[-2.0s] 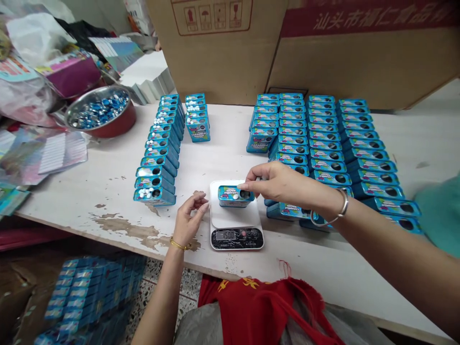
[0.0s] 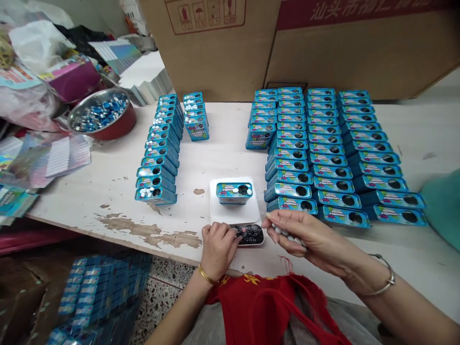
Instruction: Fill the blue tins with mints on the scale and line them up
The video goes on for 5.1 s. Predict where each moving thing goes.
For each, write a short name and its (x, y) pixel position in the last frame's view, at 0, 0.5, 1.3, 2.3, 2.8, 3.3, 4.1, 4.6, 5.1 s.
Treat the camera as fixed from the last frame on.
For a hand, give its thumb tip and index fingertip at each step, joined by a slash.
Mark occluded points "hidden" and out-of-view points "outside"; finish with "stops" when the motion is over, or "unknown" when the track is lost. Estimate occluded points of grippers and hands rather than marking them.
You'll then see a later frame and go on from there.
blue mint tin: (234, 193) (234, 193) (234, 193) (236, 173) (255, 140) (258, 142) stops
blue mint tin: (197, 128) (197, 128) (197, 128) (197, 128) (197, 128) (200, 129) (234, 193) stops
handful of white mints: (289, 236) (291, 257) (303, 267) (308, 265) (307, 263) (306, 260) (309, 268) (292, 208) (254, 224)
left hand: (239, 237)/(238, 237) (239, 191)/(237, 183) (215, 194)/(214, 172) (244, 178)/(242, 164) (250, 131)/(249, 117) (205, 134)/(204, 133) (214, 187)/(207, 183) (192, 216)/(190, 215) (233, 206)/(223, 181)
right hand: (269, 215)/(263, 228) (270, 236)/(267, 251) (283, 243)/(276, 255) (293, 244)/(286, 254) unknown

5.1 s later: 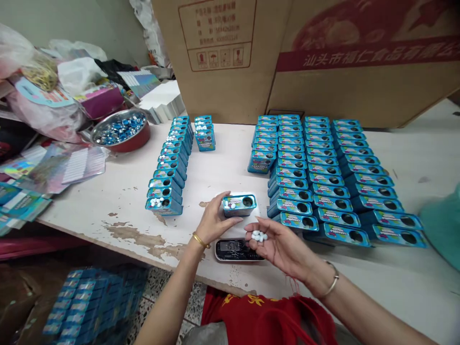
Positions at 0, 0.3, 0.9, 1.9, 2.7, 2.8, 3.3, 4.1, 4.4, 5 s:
handful of white mints: (259, 236) (258, 229) (258, 226) (295, 267) (284, 251) (285, 251) (281, 239) (302, 283) (301, 280) (289, 260)
left hand: (239, 218)/(231, 194) (239, 217)/(253, 211) (232, 216)/(238, 205) (290, 272)/(289, 271) (277, 249)/(280, 247) (277, 248)/(279, 246) (256, 202)/(257, 199) (292, 283)/(294, 272) (293, 280)/(292, 277) (260, 214)/(259, 203)
right hand: (256, 219)/(249, 226) (256, 219)/(255, 220) (256, 214)/(255, 215) (286, 255)/(279, 245) (278, 236)/(270, 224) (277, 234)/(270, 223) (279, 226)/(268, 217) (289, 265)/(286, 257) (289, 262)/(283, 254) (284, 243)/(274, 239)

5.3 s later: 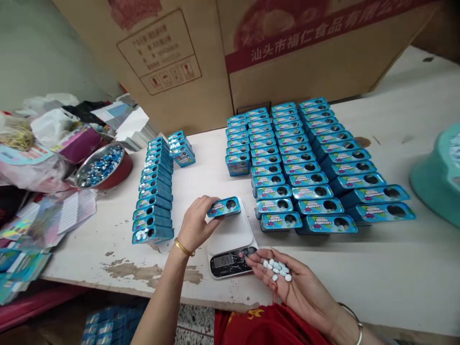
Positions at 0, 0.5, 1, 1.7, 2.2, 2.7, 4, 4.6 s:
blue mint tin: (224, 208) (235, 171) (239, 173) stops
blue mint tin: (183, 155) (183, 155) (182, 155) (223, 221) (229, 239) (229, 239) (240, 243) (236, 231)
handful of white mints: (277, 269) (280, 263) (281, 261) (293, 279) (302, 302) (308, 309) (278, 264) (302, 287)
left hand: (223, 216)/(221, 204) (233, 176)/(227, 161) (186, 159)/(187, 158) (235, 219)/(225, 201) (208, 206)/(213, 204) (203, 231)/(207, 217) (237, 250)/(233, 236) (220, 243)/(210, 223)
right hand: (270, 251)/(260, 252) (272, 244)/(263, 247) (274, 244)/(265, 247) (281, 262)/(273, 260) (292, 284)/(279, 275) (297, 290)/(283, 277) (276, 251)/(269, 245) (298, 273)/(287, 261)

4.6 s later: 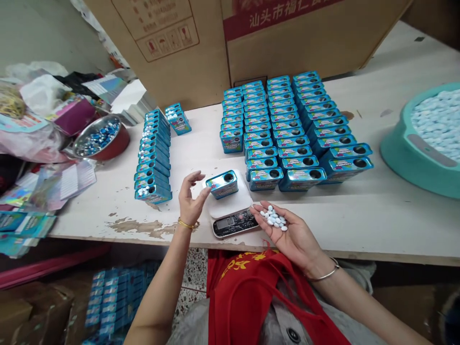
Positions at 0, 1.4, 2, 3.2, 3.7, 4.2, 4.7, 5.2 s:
blue mint tin: (222, 184) (222, 184) (222, 184) (222, 184) (221, 170) (229, 146) stops
blue mint tin: (180, 124) (180, 124) (180, 124) (180, 124) (180, 124) (180, 124) (176, 124) (224, 181)
handful of white mints: (273, 218) (268, 221) (262, 211) (281, 221) (276, 217) (277, 219) (280, 216) (282, 214)
left hand: (210, 188)/(201, 173) (260, 224)/(267, 220) (229, 178)/(231, 176) (211, 178)/(210, 180) (224, 175)/(223, 161) (210, 132)/(204, 121) (178, 122)/(181, 123) (229, 184)/(224, 185)
right hand: (272, 209)/(264, 202) (262, 208)/(257, 199) (260, 199)/(248, 193) (279, 211)/(268, 203) (272, 206)/(262, 200) (267, 211)/(263, 202) unknown

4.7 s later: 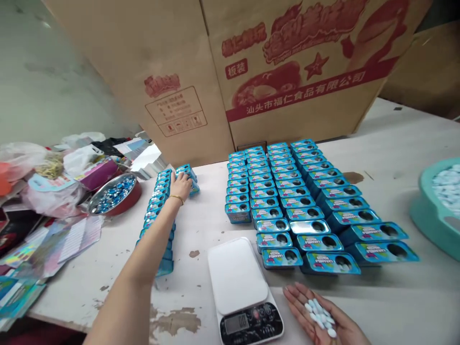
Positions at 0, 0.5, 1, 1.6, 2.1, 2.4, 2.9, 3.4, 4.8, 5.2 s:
blue mint tin: (190, 186) (240, 264) stops
handful of white mints: (319, 330) (322, 324) (330, 344) (312, 344) (288, 324) (285, 321) (289, 324) (289, 318) outside outside
left hand: (191, 186)/(194, 186) (245, 274)/(239, 273) (204, 270)/(205, 265) (216, 286)/(216, 268) (244, 299)/(238, 265) (252, 290)/(253, 259) (283, 332)/(291, 315) (277, 317)/(283, 321) outside outside

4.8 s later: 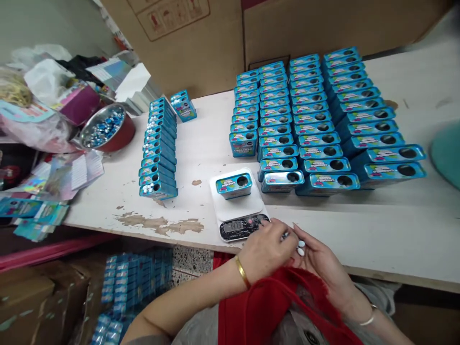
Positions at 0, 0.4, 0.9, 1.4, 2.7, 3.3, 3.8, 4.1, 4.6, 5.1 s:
handful of white mints: (300, 247) (293, 245) (271, 207) (292, 231) (288, 238) (305, 256) (301, 250) (310, 242) (302, 237) (302, 236)
left hand: (292, 244)/(292, 237) (284, 240)/(286, 237) (245, 184)/(246, 183) (281, 227)/(284, 216) (256, 201)/(263, 193) (298, 251)/(297, 242) (248, 185)/(251, 186) (223, 179)/(227, 175) (219, 180)/(222, 176) (241, 199)/(239, 173)
right hand: (285, 229)/(275, 221) (281, 228)/(277, 222) (272, 195)/(263, 189) (284, 209)/(274, 201) (287, 219)/(271, 214) (293, 234)/(291, 231) (288, 229)/(279, 224) (298, 224)/(292, 223) stops

